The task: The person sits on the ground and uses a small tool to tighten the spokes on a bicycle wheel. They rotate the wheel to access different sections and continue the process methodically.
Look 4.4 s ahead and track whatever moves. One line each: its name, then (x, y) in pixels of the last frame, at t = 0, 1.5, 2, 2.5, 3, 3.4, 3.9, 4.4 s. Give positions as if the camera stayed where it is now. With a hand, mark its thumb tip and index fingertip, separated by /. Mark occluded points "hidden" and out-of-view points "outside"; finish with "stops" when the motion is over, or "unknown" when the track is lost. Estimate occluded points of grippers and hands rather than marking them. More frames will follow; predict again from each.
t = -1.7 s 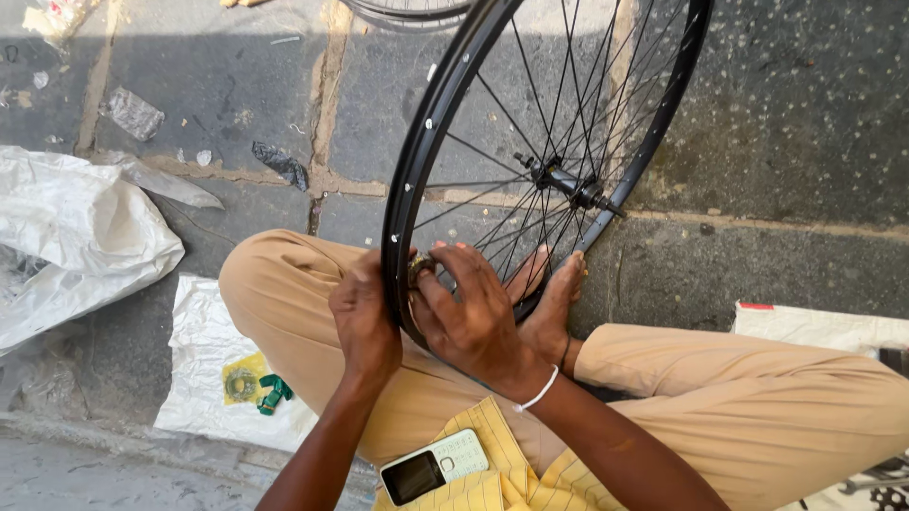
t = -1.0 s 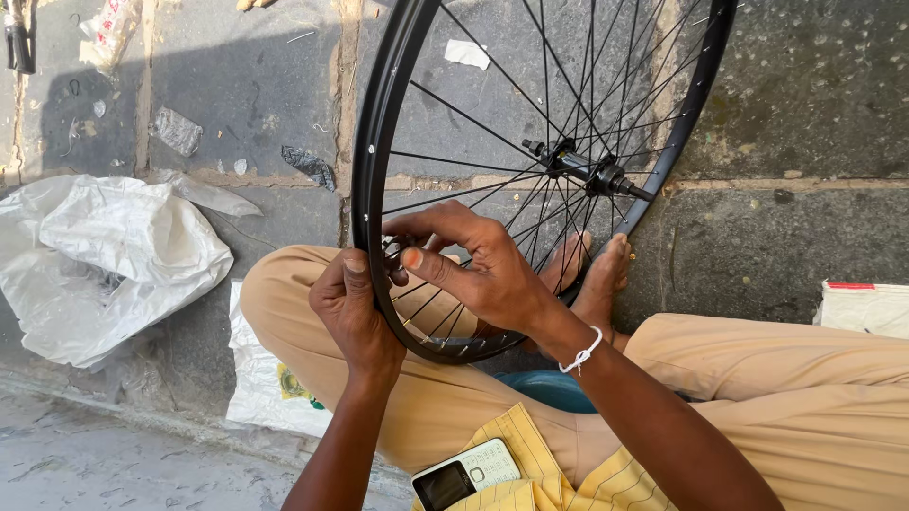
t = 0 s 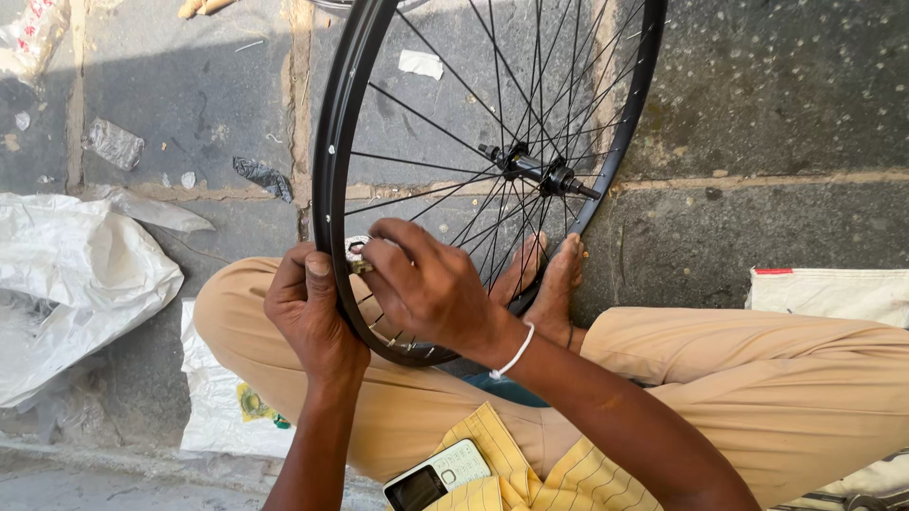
black spoked bicycle wheel: (528, 168) (523, 178) (521, 180) (521, 178) (520, 178) (517, 181) (522, 176) (516, 184)
left hand: (310, 259)/(333, 253) (312, 261)/(343, 264) (313, 261)/(334, 273) (313, 267)/(349, 251) (320, 268)/(340, 259) (320, 268)/(337, 257) stops
right hand: (369, 270)/(374, 247) (363, 279)/(369, 260) (365, 279)/(360, 245) (360, 293)/(381, 285) (364, 277)/(358, 232) (366, 279)/(365, 251) (371, 275)/(354, 226) (375, 292)/(368, 260)

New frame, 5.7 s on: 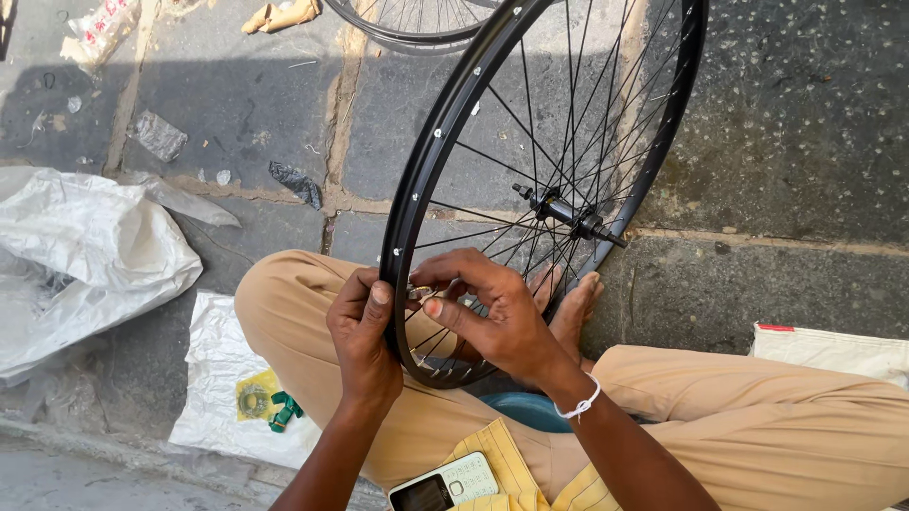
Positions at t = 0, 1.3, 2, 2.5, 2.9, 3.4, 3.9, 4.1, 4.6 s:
small round metal spoke wrench: (419, 295) (415, 284) (418, 276) stops
left hand: (380, 287)/(394, 288) (378, 286)/(399, 279) (380, 270)/(405, 260) (384, 278)/(401, 278) (383, 279)/(412, 265) (379, 270)/(403, 265) stops
right hand: (426, 303)/(417, 275) (429, 326)/(416, 258) (420, 289)/(428, 267) (425, 292)/(427, 273) (418, 301)/(433, 287) (414, 291)/(428, 274) (418, 289)/(429, 271) (414, 298)/(427, 278) (421, 283)/(429, 261)

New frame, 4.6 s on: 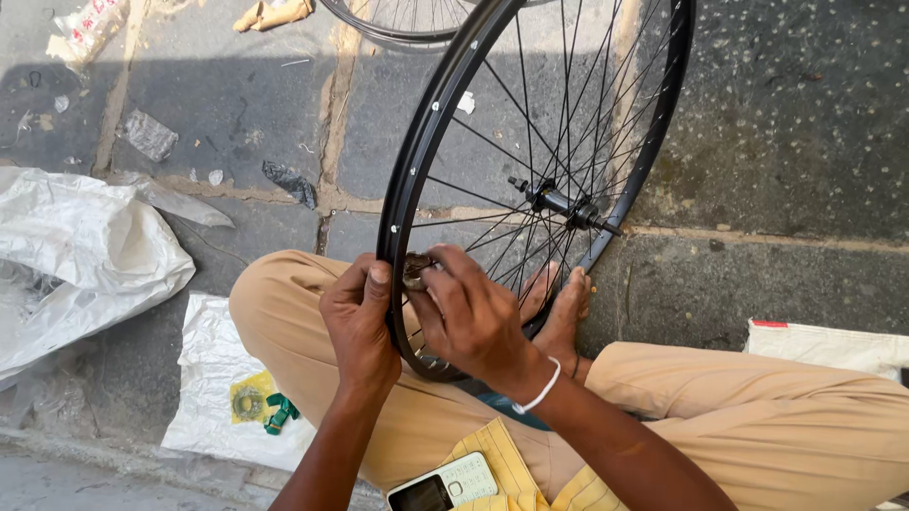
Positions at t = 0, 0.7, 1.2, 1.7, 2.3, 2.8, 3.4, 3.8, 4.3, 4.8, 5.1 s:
small round metal spoke wrench: (416, 271) (420, 269) (415, 272) (417, 267) (419, 276) (420, 269) (412, 291) (394, 274) (400, 274) (394, 275) (386, 285)
white keypad mobile phone: (442, 484) (442, 484) (442, 484) (442, 484) (442, 484) (442, 484) (442, 484) (442, 484) (442, 484) (442, 484) (467, 477)
left hand: (380, 264)/(405, 257) (389, 270)/(409, 260) (386, 258)/(399, 257) (386, 266)/(406, 261) (388, 261)/(404, 262) (373, 250)/(396, 263) (376, 286)/(401, 300) (348, 280)/(367, 284) (357, 282)/(375, 277) (362, 339)/(347, 340) (471, 500)/(458, 447)
right hand: (418, 280)/(427, 257) (425, 287)/(432, 275) (418, 268)/(429, 248) (413, 287)/(435, 279) (418, 286)/(435, 266) (425, 283)/(430, 256) (422, 312)/(410, 273) (405, 288)/(397, 245) (409, 295)/(392, 258) (397, 296)/(388, 255) (396, 310)/(383, 261)

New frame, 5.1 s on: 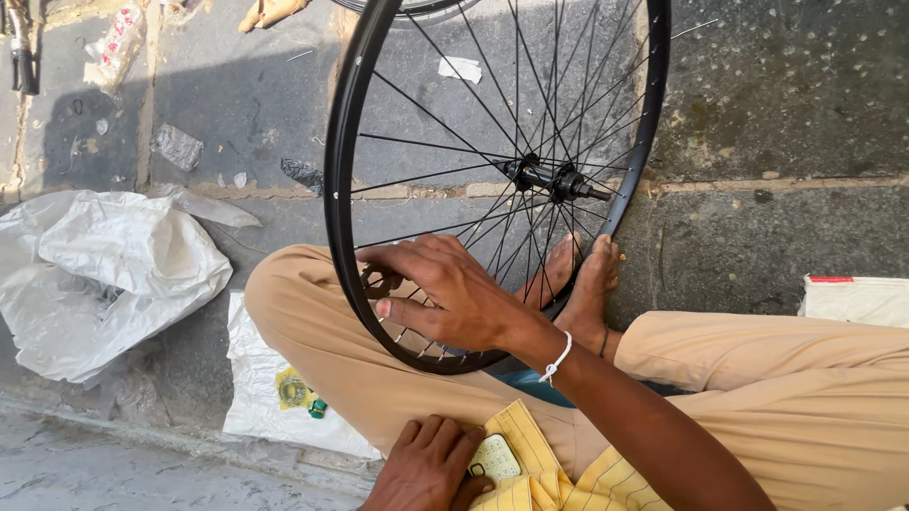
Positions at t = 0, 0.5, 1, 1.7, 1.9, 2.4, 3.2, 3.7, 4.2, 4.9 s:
black spoked bicycle wheel: (541, 176) (539, 179) (547, 184) (521, 190) (522, 197) (532, 192) (542, 194) (540, 182) (541, 188) (537, 179)
small round metal spoke wrench: (376, 281) (384, 280) (395, 287) (380, 303) (377, 308) (391, 303) (393, 303) (386, 291) (392, 290) (401, 288)
white keypad mobile phone: (486, 463) (469, 468) (193, 342) hidden hidden hidden hidden hidden hidden hidden
left hand: (491, 485)/(477, 433) (474, 484)/(462, 454) (184, 330)/(152, 342) (342, 392)/(348, 389) (330, 391)/(332, 390) (313, 336)/(327, 326) (354, 312)/(370, 298) (351, 304)/(370, 301) (359, 307)/(379, 287) (364, 290)/(379, 276)
right hand: (387, 306)/(372, 256) (390, 298)/(391, 268) (400, 306)/(395, 269) (390, 330)/(382, 293) (389, 334)/(374, 286) (414, 341)/(384, 281) (399, 323)/(397, 273) (406, 321)/(387, 275) (402, 319)/(405, 307) (405, 292)/(400, 265)

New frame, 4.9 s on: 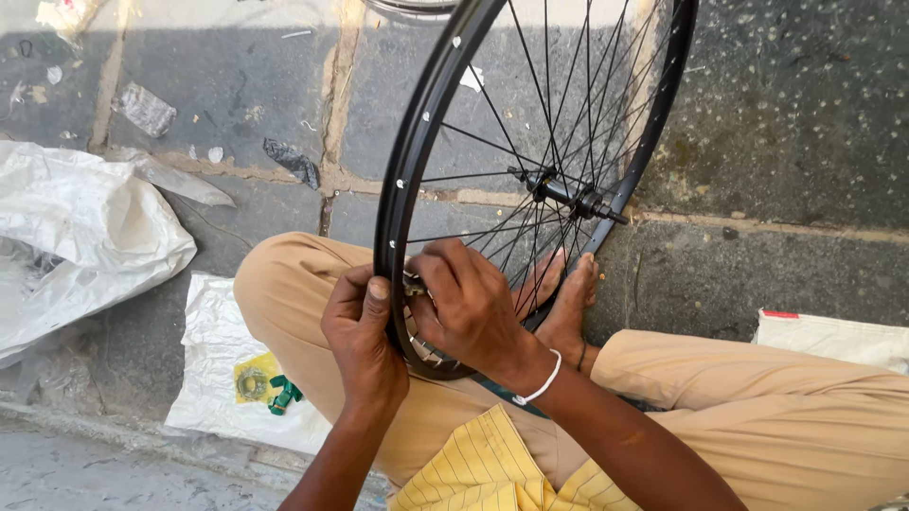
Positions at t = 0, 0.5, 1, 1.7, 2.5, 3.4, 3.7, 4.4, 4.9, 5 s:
small round metal spoke wrench: (413, 282) (476, 257) (436, 295) (426, 299) (429, 299) (423, 290) (422, 271) (419, 267) (432, 272) (428, 280)
left hand: (374, 281)/(388, 268) (378, 270)/(410, 290) (390, 295)/(410, 281) (386, 295)/(403, 284) (393, 296)/(404, 287) (395, 290)/(411, 282) (396, 269)/(411, 259) (392, 269)/(415, 258) (398, 272)/(410, 266) (396, 264)/(409, 266)
right hand: (415, 288)/(416, 260) (468, 283)/(483, 247) (429, 308)/(424, 264) (428, 322)/(421, 267) (431, 316)/(438, 280) (424, 307)/(433, 296) (424, 288)/(432, 277) (419, 300)/(428, 286) (429, 275)/(437, 252) (426, 284)/(430, 263)

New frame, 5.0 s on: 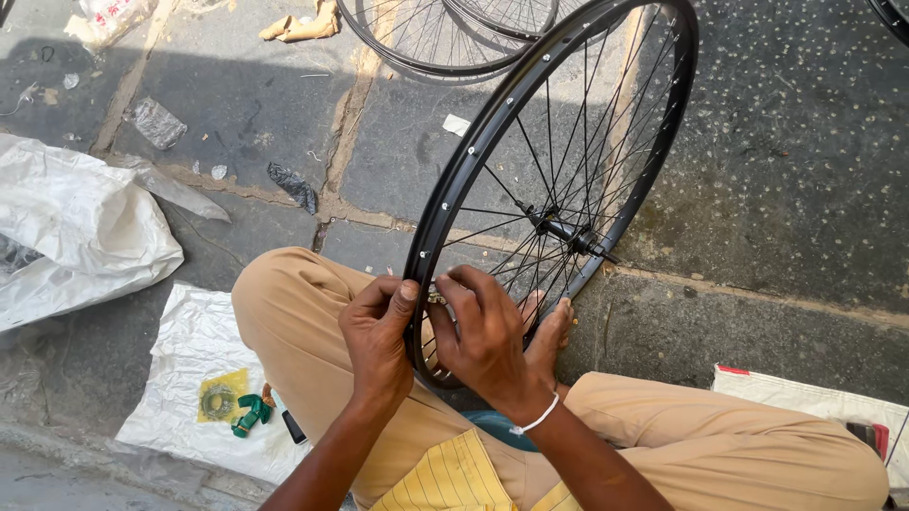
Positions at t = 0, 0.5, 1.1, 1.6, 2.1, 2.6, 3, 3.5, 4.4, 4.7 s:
black spoked bicycle wheel: (560, 230) (572, 236) (580, 234) (566, 243) (569, 237) (561, 241) (570, 237) (572, 239) (564, 241) (566, 245)
small round metal spoke wrench: (438, 297) (462, 262) (427, 277) (421, 286) (422, 283) (417, 290) (422, 288) (425, 289) (456, 265) (480, 279)
left hand: (410, 279)/(420, 283) (403, 261)/(420, 292) (383, 273)/(405, 295) (385, 282)/(395, 282) (388, 281)/(397, 281) (382, 286)/(392, 286) (389, 291)/(400, 292) (391, 290)/(397, 289) (385, 246)/(412, 257) (408, 278)/(417, 308)
right hand: (434, 301)/(443, 280) (456, 287)/(472, 250) (426, 297)/(430, 246) (424, 316)/(424, 272) (419, 299)/(428, 253) (425, 316)/(425, 275) (427, 321)/(415, 267) (421, 308)/(421, 250) (443, 279)/(454, 257) (462, 293)/(475, 259)

